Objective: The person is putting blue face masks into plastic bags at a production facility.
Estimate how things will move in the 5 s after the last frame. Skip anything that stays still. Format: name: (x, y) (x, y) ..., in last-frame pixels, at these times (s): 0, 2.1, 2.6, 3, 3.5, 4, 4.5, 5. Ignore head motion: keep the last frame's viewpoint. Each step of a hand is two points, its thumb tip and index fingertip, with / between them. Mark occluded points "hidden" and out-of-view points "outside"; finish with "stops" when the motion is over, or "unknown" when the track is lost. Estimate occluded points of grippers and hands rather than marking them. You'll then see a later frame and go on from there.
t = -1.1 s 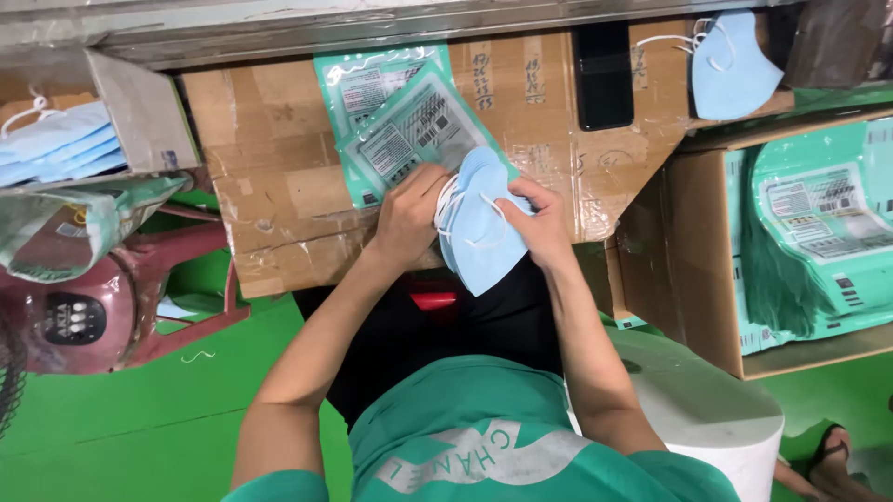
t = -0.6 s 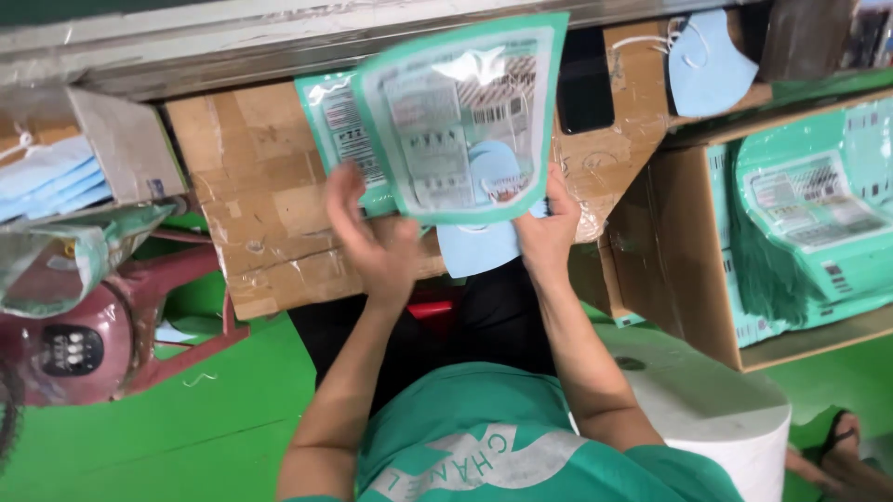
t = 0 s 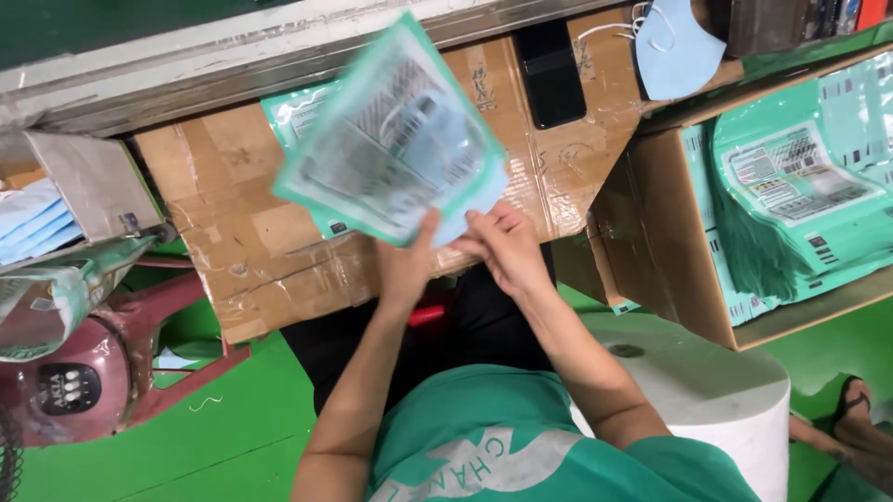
stack of blue face masks: (444, 165) (448, 267) (459, 269) hidden hidden hidden hidden hidden
green printed plastic bag: (391, 137) (450, 262) (462, 262) hidden hidden hidden hidden hidden
right hand: (474, 214)/(463, 208) (457, 255)/(457, 244) (454, 254)/(452, 242) (533, 220)/(533, 215) outside (412, 184)/(412, 132) (448, 151)/(450, 123) (439, 154)/(441, 123)

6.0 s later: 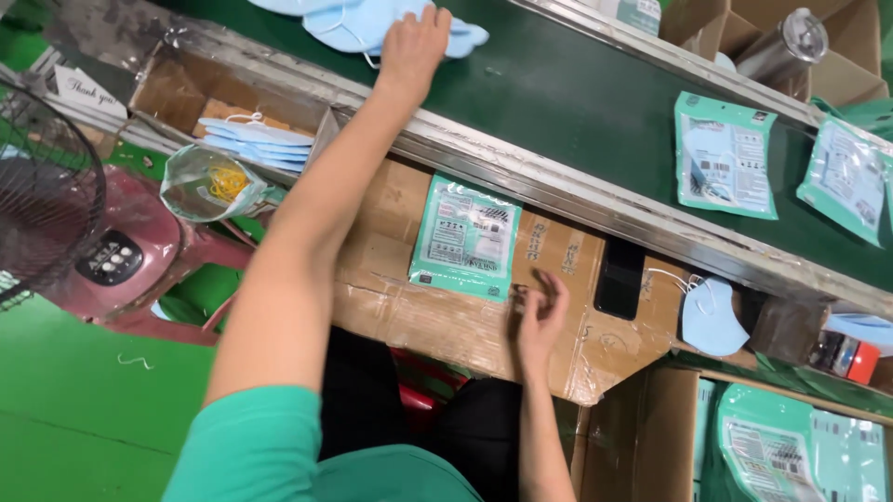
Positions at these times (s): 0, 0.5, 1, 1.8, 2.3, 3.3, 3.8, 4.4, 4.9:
stack of blue face masks: (391, 25) (588, 344) (556, 350) (504, 335) (490, 332) (510, 358) (501, 365) (526, 357) (538, 354)
green printed plastic bag: (466, 237) (466, 237) (466, 237) (474, 248) (472, 250) (502, 279) (513, 286) (531, 281) (514, 294)
left hand: (431, 35)/(435, 24) (554, 373)/(574, 289) (536, 372)/(546, 301) (461, 306)/(478, 293) (478, 311)/(485, 296) (498, 328)/(504, 312) (506, 336)/(508, 320) (525, 357)/(530, 347) (511, 362)/(507, 345)
right hand: (534, 293)/(550, 274) (578, 358)/(604, 341) (533, 363)/(592, 327) (536, 334)/(545, 318) (512, 324)/(523, 311) (526, 349)/(534, 340) (511, 361)/(535, 343) (533, 351)/(551, 336) (543, 342)/(602, 327)

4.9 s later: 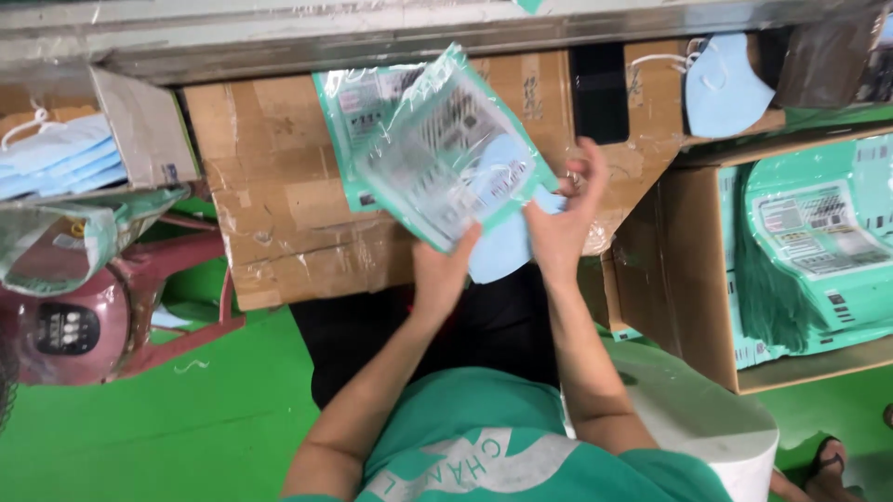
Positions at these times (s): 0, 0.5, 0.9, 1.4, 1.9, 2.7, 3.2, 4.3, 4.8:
stack of blue face masks: (502, 209) (494, 171) (484, 141) (502, 217) (492, 216) (487, 260) (483, 235) hidden hidden
green printed plastic bag: (449, 151) (450, 141) (466, 147) (480, 202) (506, 202) (492, 249) (495, 228) hidden hidden
left hand: (476, 231)/(468, 212) (472, 219)/(468, 201) (486, 226)/(494, 213) (497, 204)/(497, 172) (438, 175)/(450, 164) (458, 222)/(454, 221) (420, 194)/(423, 186) (325, 161)/(313, 135) (220, 0)/outside
right hand: (502, 195)/(563, 145) (499, 216)/(487, 210) (504, 208)/(492, 201) (528, 230)/(531, 214) (587, 206)/(616, 176) (524, 208)/(526, 205) (515, 236)/(520, 186) (496, 173)/(488, 171) (485, 175)/(478, 174)

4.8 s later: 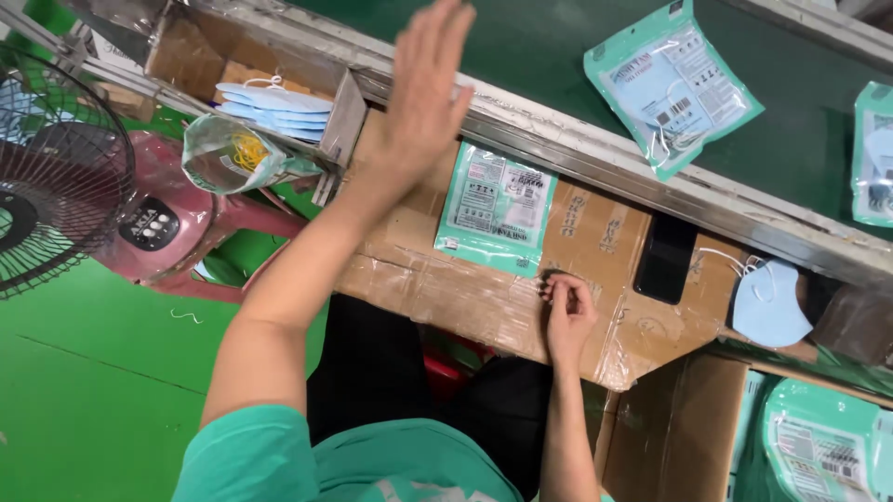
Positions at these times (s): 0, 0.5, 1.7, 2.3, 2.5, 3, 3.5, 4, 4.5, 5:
stack of blue face masks: hidden outside (581, 298) (584, 315) (583, 311) (517, 294) (539, 311) (545, 320) (556, 278) (555, 244)
green printed plastic bag: (497, 209) (497, 209) (497, 209) (497, 209) (497, 209) (499, 203) (536, 227) (546, 232) (524, 225) (539, 243)
left hand: (468, 85)/(461, 10) (454, 8)/outside (547, 302)/(554, 271) (565, 330)/(566, 261) (561, 322)/(564, 264) (495, 258)/(500, 250) (541, 284)/(547, 273) (526, 293)/(528, 279) (527, 291)/(524, 277) (527, 292)/(531, 287)
right hand: (558, 282)/(552, 278) (553, 284)/(548, 280) (557, 327)/(637, 281) (557, 328)/(627, 289) (590, 324)/(602, 303) (543, 293)/(550, 277) (551, 300)/(566, 297) (551, 304)/(583, 282) (554, 315)/(549, 303) (564, 308)/(559, 301)

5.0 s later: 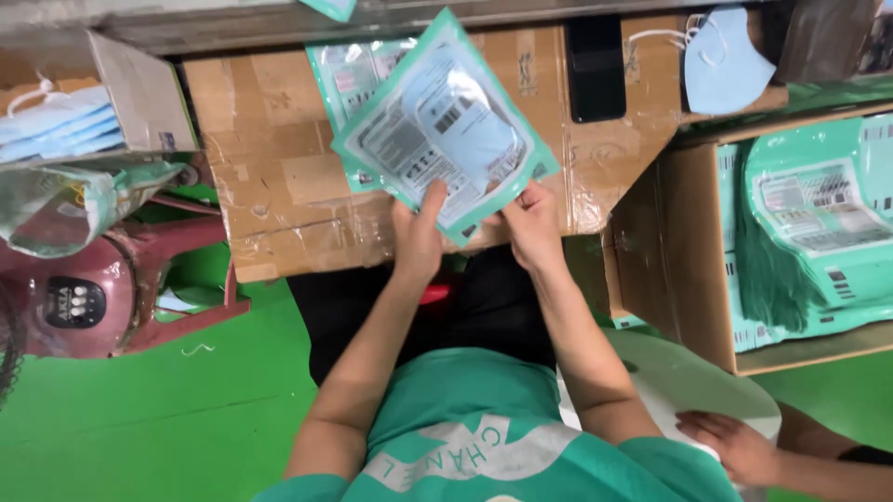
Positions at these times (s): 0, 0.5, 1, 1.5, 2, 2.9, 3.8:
stack of blue face masks: (458, 123) (467, 205) (459, 240) (503, 229) (486, 244) (469, 214) (459, 236)
green printed plastic bag: (444, 128) (451, 201) (436, 235) (501, 222) (485, 237) (467, 205) (453, 229)
left hand: (452, 190)/(456, 181) (472, 230)/(468, 203) (467, 209)/(472, 188) (443, 211)/(438, 193) (449, 223)/(447, 212) (450, 183)/(444, 174) (469, 210)/(467, 192)
right hand: (496, 188)/(489, 184) (517, 200)/(522, 192) (509, 230)/(507, 218) (569, 177)/(571, 175) (552, 188)/(555, 184) (541, 183)/(541, 169) (495, 236)/(501, 212)

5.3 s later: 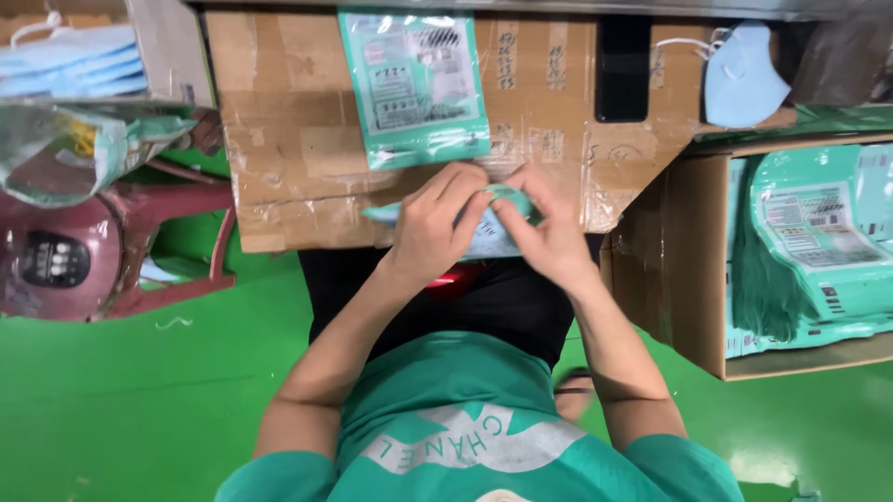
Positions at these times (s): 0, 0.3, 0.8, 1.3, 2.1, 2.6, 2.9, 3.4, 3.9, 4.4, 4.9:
stack of blue face masks: (484, 231) (465, 219) hidden hidden hidden hidden hidden hidden hidden hidden hidden
stack of blue face masks: hidden hidden outside (314, 35) (536, 176) (538, 183) (539, 163) (465, 158) (482, 180) (498, 157) (481, 91)
green printed plastic bag: (414, 88) (414, 88) (414, 88) (414, 88) (414, 88) (414, 88) (414, 88) (402, 74) (446, 82) (472, 86) (466, 101)
left hand: (487, 195)/(484, 189) (437, 164)/(437, 153) (385, 105)/(369, 59) unknown
right hand: (495, 206)/(502, 201) (517, 209)/(519, 201) outside (547, 154)/(550, 125) (521, 199)/(554, 148) (517, 210)/(598, 123) (555, 175)/(554, 148) (507, 147)/(505, 129) (490, 167)/(501, 155) (510, 153)/(535, 125) (515, 168)/(509, 155)

